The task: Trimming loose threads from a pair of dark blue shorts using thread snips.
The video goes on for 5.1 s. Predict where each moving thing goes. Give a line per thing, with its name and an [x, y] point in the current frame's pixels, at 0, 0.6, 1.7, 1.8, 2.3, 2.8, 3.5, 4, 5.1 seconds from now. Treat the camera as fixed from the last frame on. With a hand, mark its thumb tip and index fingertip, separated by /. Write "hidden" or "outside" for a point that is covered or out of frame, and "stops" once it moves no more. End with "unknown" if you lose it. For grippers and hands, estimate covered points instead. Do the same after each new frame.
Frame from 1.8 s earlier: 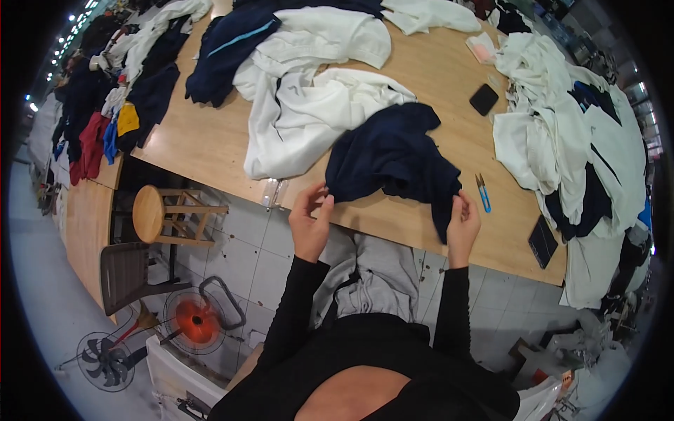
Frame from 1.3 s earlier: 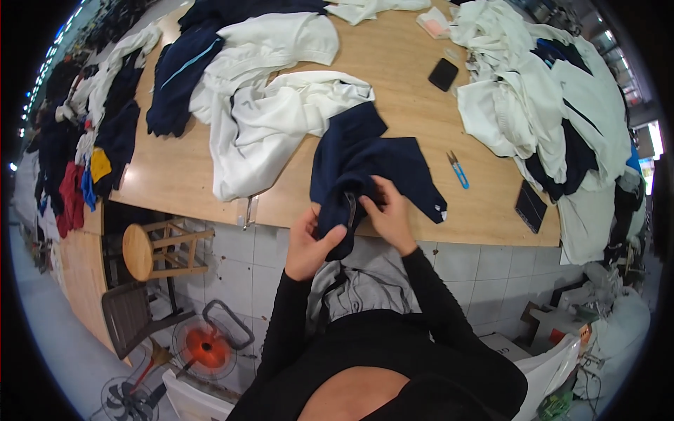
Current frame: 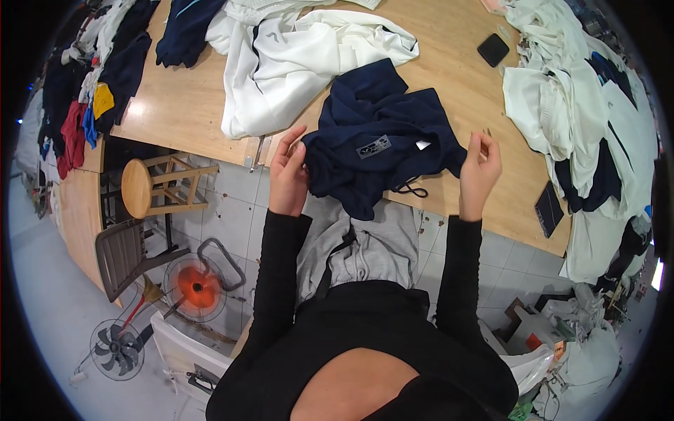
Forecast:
dark blue shorts: [379, 137] [377, 137] [368, 157] [369, 159] [375, 156] [361, 170] [368, 172] [368, 172] [382, 154]
left hand: [300, 148]/[302, 129] [319, 187]/[314, 155] [310, 227]/[296, 192] [312, 229]/[298, 195] [325, 236]/[323, 185] [320, 200]/[298, 225] [315, 201]/[298, 227] [325, 200]/[287, 213] [374, 256]/[370, 233]
right hand: [473, 137]/[472, 136] [465, 150]/[460, 149] [408, 181]/[414, 188] [409, 183]/[415, 190] [411, 190]/[417, 194] [422, 218]/[446, 223] [430, 216]/[456, 219] [441, 209]/[461, 216] [426, 200]/[443, 212]

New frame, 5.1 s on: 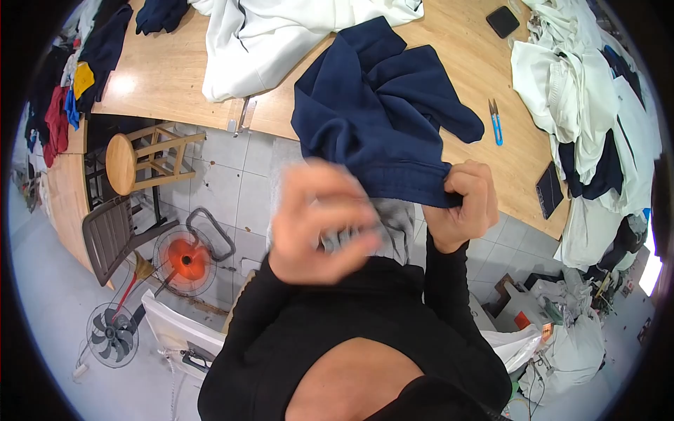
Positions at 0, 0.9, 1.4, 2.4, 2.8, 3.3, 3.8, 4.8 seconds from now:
dark blue shorts: [381, 114] [366, 113] [372, 112] [372, 106] [367, 114] [367, 109] stops
blue thread snips: [496, 122] [496, 122] [496, 122] [496, 122] [496, 121] [502, 145] [402, 214] [386, 213]
left hand: [371, 232]/[368, 205] [375, 189]/[355, 144] [383, 188]/[364, 149] [372, 176]/[353, 147] [361, 164]/[348, 140] [342, 153]/[334, 147] [347, 167]/[309, 145] [364, 180]/[350, 146]
right hand: [429, 168]/[450, 183] [395, 178]/[407, 176] [394, 171]/[407, 170] [414, 167]/[423, 168] [499, 133]/[506, 128] [504, 157]/[501, 150] [393, 217]/[386, 214] [367, 208]/[367, 218]

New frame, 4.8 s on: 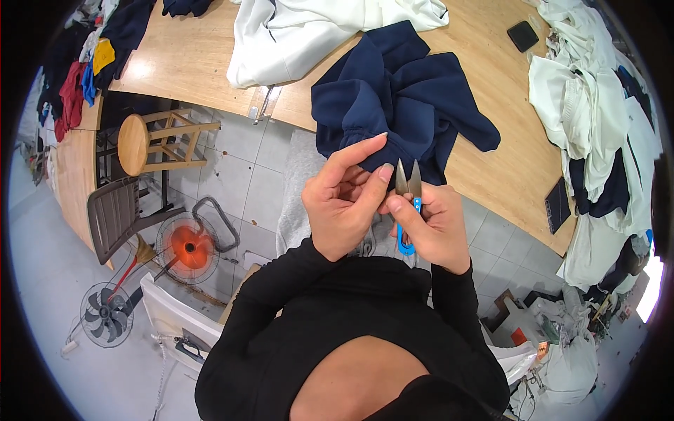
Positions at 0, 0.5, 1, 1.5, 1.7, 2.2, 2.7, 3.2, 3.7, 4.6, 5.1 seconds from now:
blue thread snips: [408, 205] [408, 206] [410, 215] [456, 191] [440, 202] [415, 214] [422, 190] [426, 187] [425, 184] [422, 186] [438, 185]
left hand: [387, 173]/[376, 139] [387, 174]/[376, 140] [394, 174]/[387, 148] [384, 162]/[376, 152] [383, 166]/[373, 147] [396, 177]/[394, 163] [386, 175]/[371, 169] [389, 175]/[378, 172] [388, 176]/[380, 170] [385, 181]/[378, 176] [392, 180]/[386, 177]
right hand: [388, 201]/[385, 211] [389, 200]/[386, 207] [385, 216]/[394, 217] [424, 186]/[421, 180] [409, 173]/[421, 163] [400, 191]/[404, 189] [402, 186]/[427, 172] [403, 181]/[431, 168] [403, 174]/[428, 165] [398, 180]/[422, 168] [415, 173]/[446, 162]

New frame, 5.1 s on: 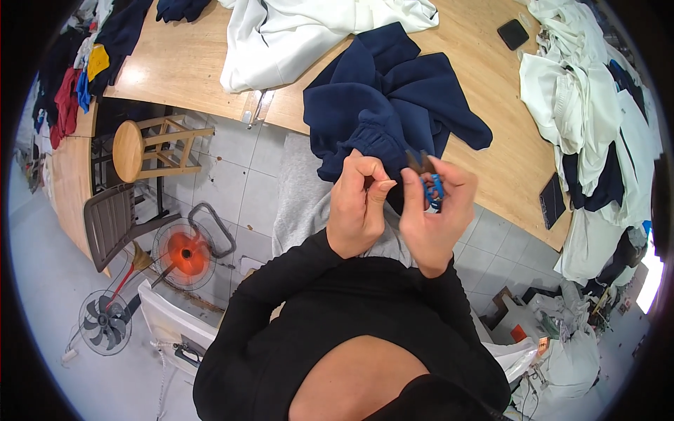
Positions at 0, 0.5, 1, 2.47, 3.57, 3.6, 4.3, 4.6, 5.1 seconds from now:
dark blue shorts: [388, 103] [391, 105] [398, 122] [390, 107] [390, 107] [391, 107] [386, 113] stops
blue thread snips: [430, 182] [457, 187] [509, 174] [434, 144] [411, 181] [413, 179] [417, 177] [417, 177] [433, 169]
left hand: [385, 179]/[379, 176] [326, 142]/[317, 131] [355, 158]/[352, 158] [342, 136]/[338, 112] [353, 151]/[339, 136] [353, 152]/[338, 135] [366, 177]/[368, 157] [362, 180]/[364, 149] [366, 200]/[365, 146]
right hand: [408, 172]/[438, 160] [428, 167]/[437, 158] [499, 159]/[493, 157] [412, 136]/[417, 137] [380, 167]/[382, 159] [384, 167]/[385, 161] [393, 157]/[399, 158] [391, 157]/[398, 157] [411, 145]/[418, 147]

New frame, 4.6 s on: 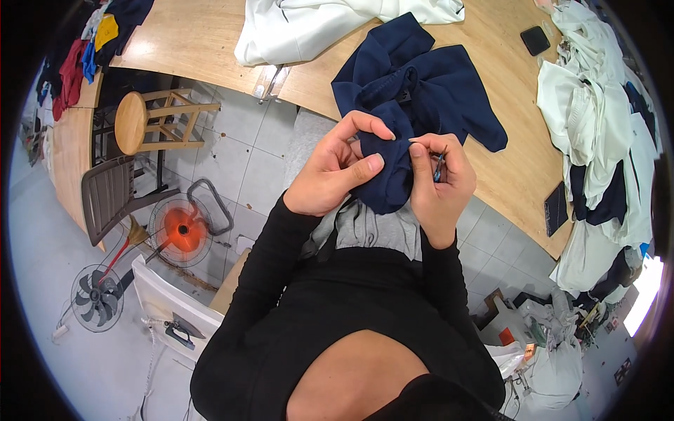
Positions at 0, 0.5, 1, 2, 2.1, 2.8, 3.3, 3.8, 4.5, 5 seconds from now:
blue thread snips: [439, 168] [456, 162] [451, 187] [464, 173] [471, 170] [454, 180] [501, 163] [525, 164] stops
left hand: [382, 165]/[385, 134] [384, 187]/[387, 130] [393, 172]/[387, 118] [395, 182]/[400, 118] [396, 180]/[398, 116] [396, 186]/[395, 114] [349, 167]/[322, 64] [362, 179]/[341, 77] [393, 193]/[359, 81] [363, 152]/[330, 84]
right hand: [411, 145]/[419, 146] [432, 136]/[440, 138] [428, 162]/[432, 156] [441, 150]/[447, 157] [447, 152]/[454, 158] [430, 150]/[437, 152] [489, 162]/[502, 155] [486, 145]/[503, 136] [432, 128]/[431, 116] [430, 130]/[429, 117]

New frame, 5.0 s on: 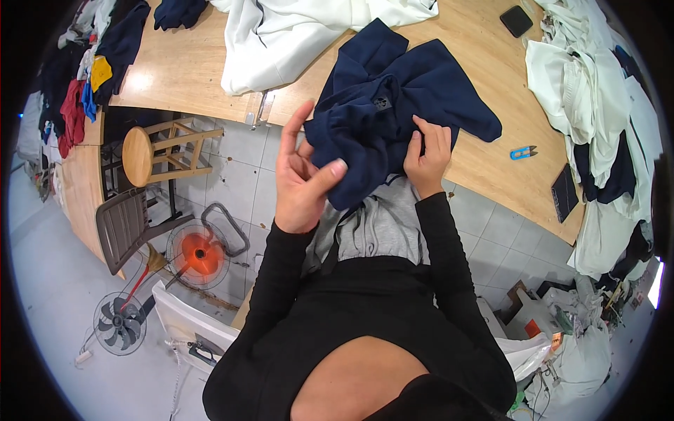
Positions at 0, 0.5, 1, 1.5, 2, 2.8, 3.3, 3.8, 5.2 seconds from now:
dark blue shorts: [392, 107] [385, 109] [386, 107] [394, 111] [405, 118] [394, 124] [397, 112] [399, 97] [407, 100]
left hand: [345, 167]/[308, 105] [310, 152]/[298, 135] [313, 150]/[305, 136] [328, 163]/[304, 114] [409, 171]/[399, 179] [367, 149]/[359, 182] [373, 144]/[361, 170] [373, 122]/[360, 135] [372, 122]/[358, 135]
right hand: [420, 133]/[416, 120] [419, 133]/[416, 120] [418, 133]/[415, 120] [440, 144]/[450, 120] [476, 175]/[472, 139] [464, 139]/[472, 132] [457, 129]/[465, 121] [414, 110]/[414, 110] [411, 110]/[412, 113]

